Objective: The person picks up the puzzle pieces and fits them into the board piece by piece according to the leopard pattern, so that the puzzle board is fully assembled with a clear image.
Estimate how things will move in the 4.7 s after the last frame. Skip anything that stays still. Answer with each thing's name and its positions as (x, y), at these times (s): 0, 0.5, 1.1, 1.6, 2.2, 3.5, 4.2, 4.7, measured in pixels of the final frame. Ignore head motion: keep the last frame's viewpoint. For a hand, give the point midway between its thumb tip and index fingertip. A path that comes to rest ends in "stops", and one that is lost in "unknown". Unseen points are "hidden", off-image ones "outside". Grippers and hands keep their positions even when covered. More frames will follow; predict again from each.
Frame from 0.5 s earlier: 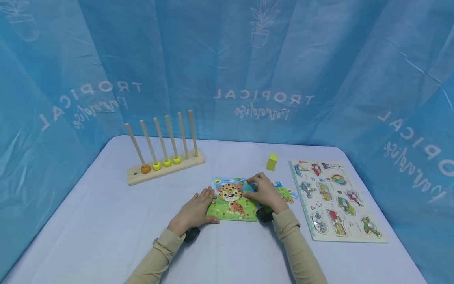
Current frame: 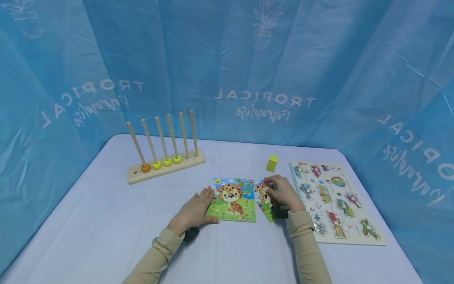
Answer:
leopard forehead puzzle piece: (262, 189) (262, 188) (262, 184) (256, 179) (233, 186) stops
right hand: (259, 184) (258, 183) (260, 182) (256, 180) (229, 181) (226, 187) (249, 180) (269, 188)

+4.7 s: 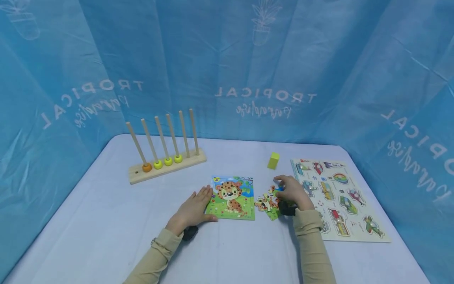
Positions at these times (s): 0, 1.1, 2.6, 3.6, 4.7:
blue and green edge puzzle piece: (277, 189) (254, 186) (247, 194) stops
right hand: (270, 186) (252, 183) (241, 187) (282, 185) (282, 195)

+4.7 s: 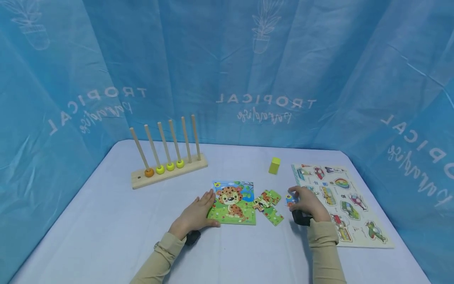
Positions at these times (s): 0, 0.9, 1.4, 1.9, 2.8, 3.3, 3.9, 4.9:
blue corner puzzle piece with yellow logo: (292, 200) (235, 188) (222, 189) stops
green corner puzzle piece with leopard tail: (272, 196) (272, 196) (272, 196) (272, 196) (272, 196) (278, 192) (275, 186) (250, 210)
right hand: (283, 200) (230, 185) (217, 186) (218, 184) (262, 183) (270, 191) (269, 184) (240, 204)

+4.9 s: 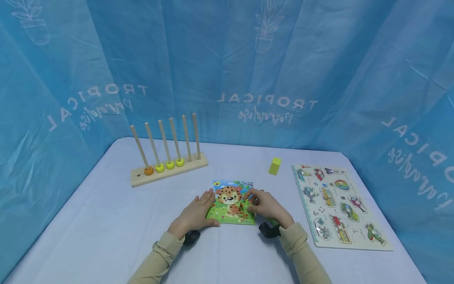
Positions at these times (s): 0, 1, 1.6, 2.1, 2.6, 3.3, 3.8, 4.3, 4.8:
leopard face puzzle piece: (267, 205) (267, 205) (269, 203) (265, 190) (245, 190) (235, 198) (232, 200) stops
right hand: (240, 204) (262, 194) (269, 199) (266, 186) (239, 187) (228, 196) (237, 187) (258, 187) (258, 190)

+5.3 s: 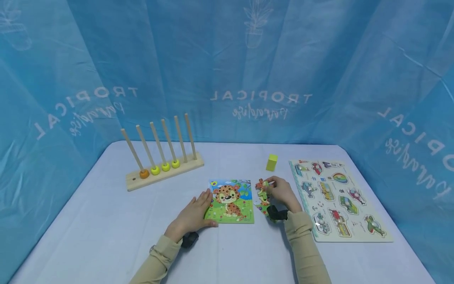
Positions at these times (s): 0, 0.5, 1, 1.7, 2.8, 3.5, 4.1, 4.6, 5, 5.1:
leopard body puzzle piece: (262, 185) (261, 179) (249, 187) (231, 207) (231, 215) stops
green edge puzzle piece with leopard cheek: (263, 203) (263, 203) (263, 203) (263, 203) (263, 203) (263, 203) (265, 198) (265, 186) (230, 193) (220, 197)
right hand: (259, 184) (257, 180) (246, 183) (226, 204) (254, 183) (256, 200) (259, 201) (262, 186) (231, 187) (224, 190)

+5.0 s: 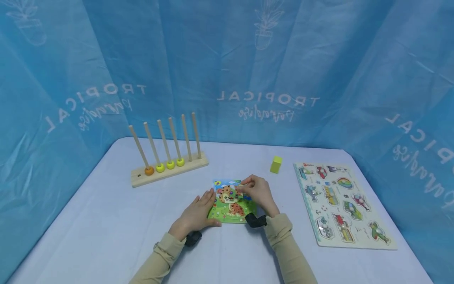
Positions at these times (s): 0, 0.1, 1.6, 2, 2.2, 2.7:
green edge puzzle piece with leopard cheek: (234, 193) (224, 197) (220, 200) stops
green grass corner puzzle piece: (271, 210) (271, 210) (271, 210) (270, 204) (267, 199) (229, 195)
right hand: (235, 187) (228, 189) (262, 201) (262, 198) (262, 190) (228, 185)

